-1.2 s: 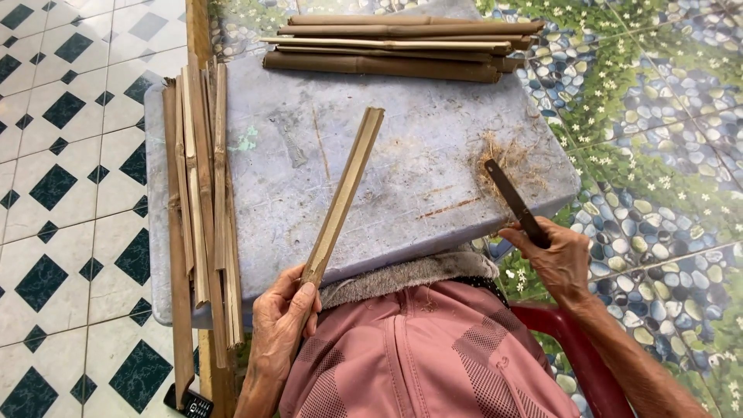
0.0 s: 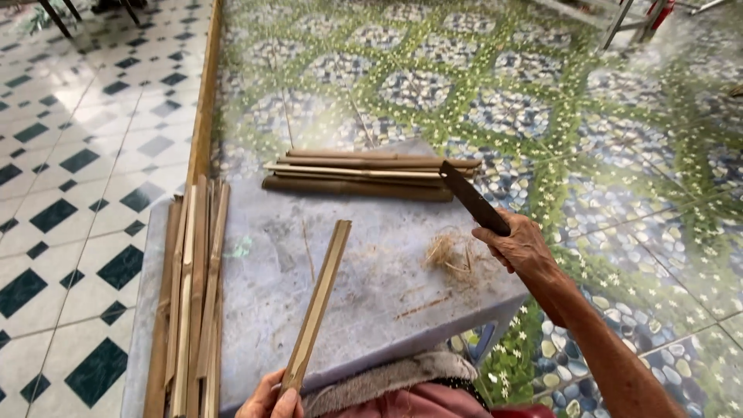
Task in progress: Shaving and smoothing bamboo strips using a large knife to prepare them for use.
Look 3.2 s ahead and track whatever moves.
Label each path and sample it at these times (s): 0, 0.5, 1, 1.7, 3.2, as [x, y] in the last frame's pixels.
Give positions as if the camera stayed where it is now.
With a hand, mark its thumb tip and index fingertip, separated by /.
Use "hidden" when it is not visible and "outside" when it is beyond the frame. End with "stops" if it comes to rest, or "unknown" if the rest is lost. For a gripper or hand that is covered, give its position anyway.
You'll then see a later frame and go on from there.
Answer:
long split bamboo strip: [313, 316] [368, 276] [341, 275] [292, 293] [333, 300]
large knife with wooden handle: [479, 207] [414, 267] [361, 269] [326, 292] [354, 301]
left hand: [293, 388]/[296, 371] [379, 322]/[365, 328] [361, 344]/[338, 349] [320, 359]/[302, 364] [336, 374]/[325, 369]
right hand: [474, 231]/[475, 223] [407, 231]/[401, 239] [416, 210]/[408, 207] [488, 233]/[465, 210] [345, 335]/[331, 325]

